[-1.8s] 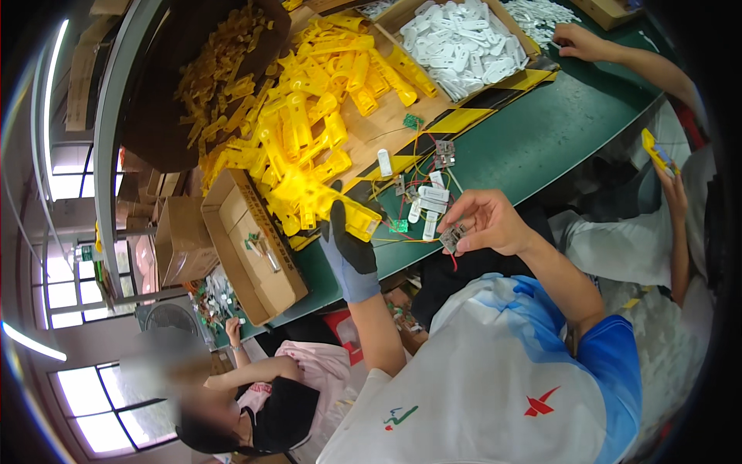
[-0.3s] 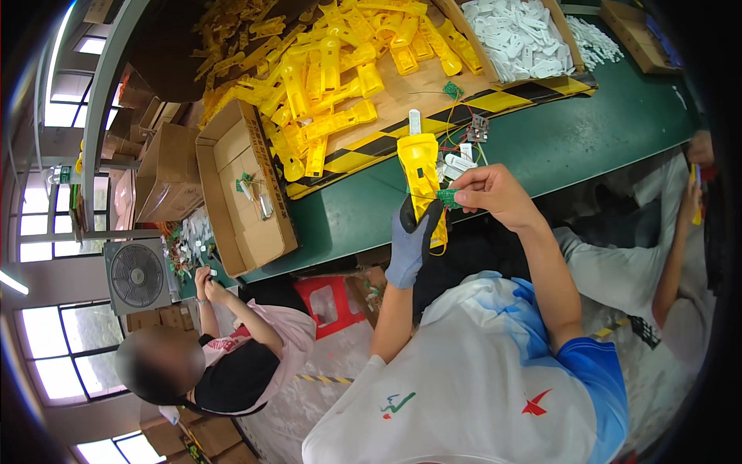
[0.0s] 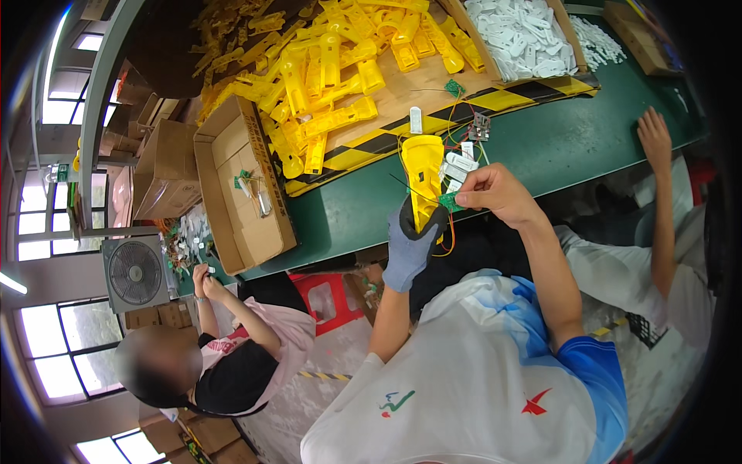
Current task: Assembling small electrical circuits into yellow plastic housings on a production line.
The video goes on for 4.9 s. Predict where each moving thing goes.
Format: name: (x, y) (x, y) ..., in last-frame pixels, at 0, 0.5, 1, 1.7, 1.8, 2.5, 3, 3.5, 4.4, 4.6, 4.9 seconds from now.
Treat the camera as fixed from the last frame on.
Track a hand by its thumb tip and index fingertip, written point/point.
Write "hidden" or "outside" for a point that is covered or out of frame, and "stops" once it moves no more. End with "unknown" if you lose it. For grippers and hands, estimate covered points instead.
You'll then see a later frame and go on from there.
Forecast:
yellow plastic housing: (424, 183) (430, 196) (436, 196) (443, 195) (445, 195) (446, 178) (460, 169) (462, 169) (470, 160) stops
green circuit board with wires: (451, 202) (435, 189) (438, 185) (441, 181) (442, 180) (441, 164) (455, 157) (461, 157) (470, 149) stops
left hand: (442, 212)/(434, 200) (427, 203)/(426, 185) (434, 207)/(431, 187) (436, 191)/(442, 183) (438, 188)/(445, 185) (447, 165)/(448, 157) (457, 165)/(451, 146) (463, 168)/(448, 143) (473, 162)/(462, 142) stops
right hand: (458, 199)/(459, 200) (450, 185)/(447, 181) (449, 183)/(448, 180) (454, 181)/(457, 187) (456, 179)/(459, 187) (531, 74)/(529, 68) (528, 60)/(526, 51) (493, 146)/(492, 143) (486, 156)/(483, 148) (485, 152)/(483, 146) (483, 151)/(483, 145)

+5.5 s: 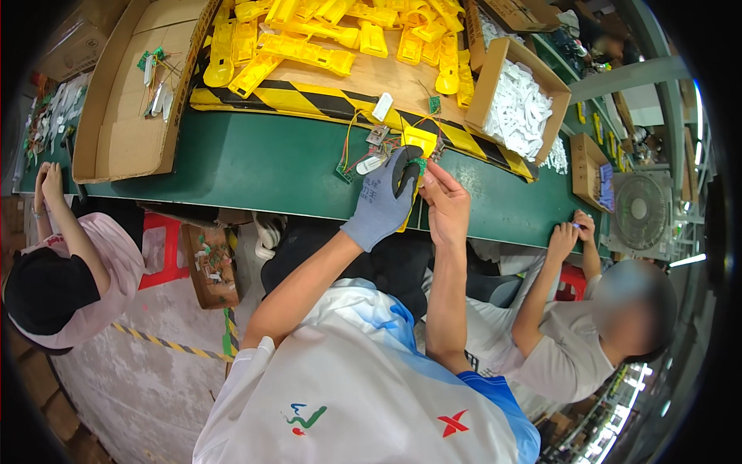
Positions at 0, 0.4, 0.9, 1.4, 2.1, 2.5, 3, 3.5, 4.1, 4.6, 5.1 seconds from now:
yellow plastic housing: (414, 174) (411, 172) (415, 174) (413, 172) (412, 176) (410, 175) (412, 176) (407, 177) (459, 189) (538, 183) (579, 268)
green circuit board with wires: (417, 166) (419, 164) (418, 166) (418, 163) (424, 164) (423, 165) (423, 164) (442, 177) (465, 192) (542, 186) (560, 199)
yellow plastic housing: (306, 53) (306, 53) (306, 53) (306, 53) (306, 53) (306, 53) (306, 53) (306, 53) (306, 53) (300, 53) (305, 180)
left hand: (411, 176)/(414, 154) (414, 176)/(415, 156) (417, 177)/(417, 157) (414, 178)/(415, 156) (408, 175)/(410, 160) (409, 172)/(410, 158) (415, 176)/(414, 162) (415, 177)/(412, 163) (428, 207)/(431, 168) (288, 71)/(298, 34) (315, 194)/(298, 172)
right hand: (428, 175)/(428, 161) (427, 179)/(430, 164) (426, 181)/(426, 163) (422, 184)/(425, 162) (419, 186)/(423, 164) (419, 186)/(422, 163) (420, 186)/(422, 165) (422, 183)/(424, 162) (456, 203)/(473, 169) (531, 190)/(549, 189) (391, 120)/(402, 118)

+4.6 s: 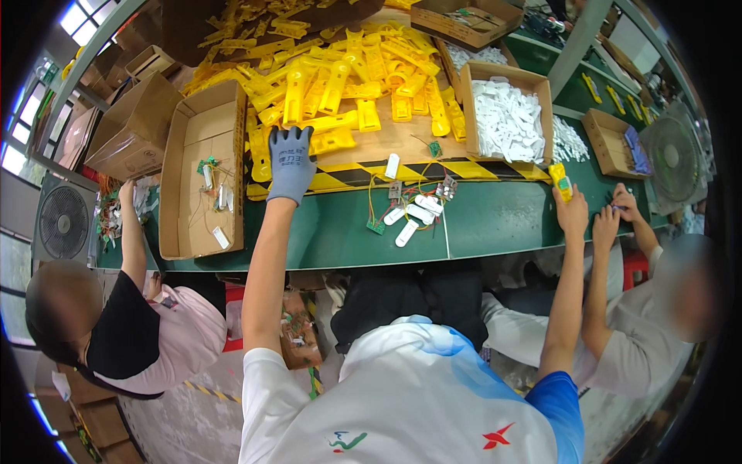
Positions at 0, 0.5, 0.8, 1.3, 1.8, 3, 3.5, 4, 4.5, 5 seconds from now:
yellow plastic housing: (561, 182) (622, 251) stops
yellow plastic housing: (319, 143) (348, 241) (358, 267) (309, 226) (332, 244) (325, 204) (367, 222) (381, 235) (387, 239) (386, 241)
green circuit board with wires: (376, 226) (376, 226) (381, 224) (379, 222) (396, 238) (439, 262) (405, 244) (390, 239) (398, 242) (395, 231)
left hand: (315, 159)/(312, 128) (357, 250)/(342, 236) (361, 277)/(359, 260) (332, 234)/(304, 219) (361, 245)/(340, 224) (344, 208)/(323, 189) (373, 244)/(355, 209) (390, 236)/(388, 229) (393, 249)/(388, 234) (378, 233)/(387, 227)
right hand: (557, 192)/(575, 184) (403, 176)/(413, 172) (380, 169)/(386, 166) (393, 216)/(396, 220) (403, 240)/(407, 238) (426, 277)/(427, 249) (405, 231)/(408, 241) (404, 239)/(400, 234) (409, 246)/(409, 246) (408, 233)/(407, 230)

